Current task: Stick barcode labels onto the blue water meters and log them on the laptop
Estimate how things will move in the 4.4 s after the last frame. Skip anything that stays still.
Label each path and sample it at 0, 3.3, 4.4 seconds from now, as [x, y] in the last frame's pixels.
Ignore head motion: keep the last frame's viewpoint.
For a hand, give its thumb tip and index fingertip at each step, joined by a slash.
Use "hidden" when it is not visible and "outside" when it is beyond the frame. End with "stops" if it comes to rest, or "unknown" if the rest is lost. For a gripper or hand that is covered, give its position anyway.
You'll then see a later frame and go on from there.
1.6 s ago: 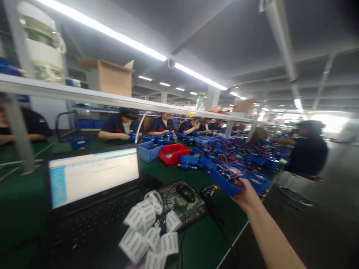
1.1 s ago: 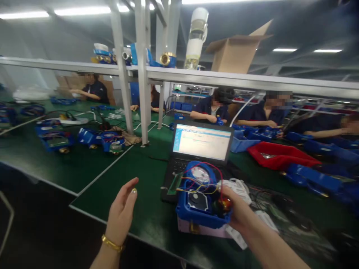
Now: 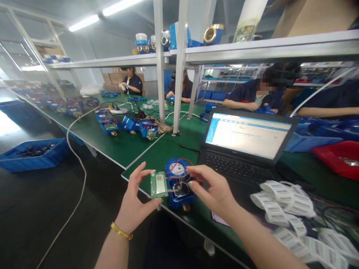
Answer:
blue water meter with loose wires: [178, 185] [172, 153] [172, 153]
strip of white barcode labels: [292, 220] [286, 209] [290, 213]
right hand: [192, 181]/[187, 171] [311, 201]/[305, 198] [340, 206]/[339, 209]

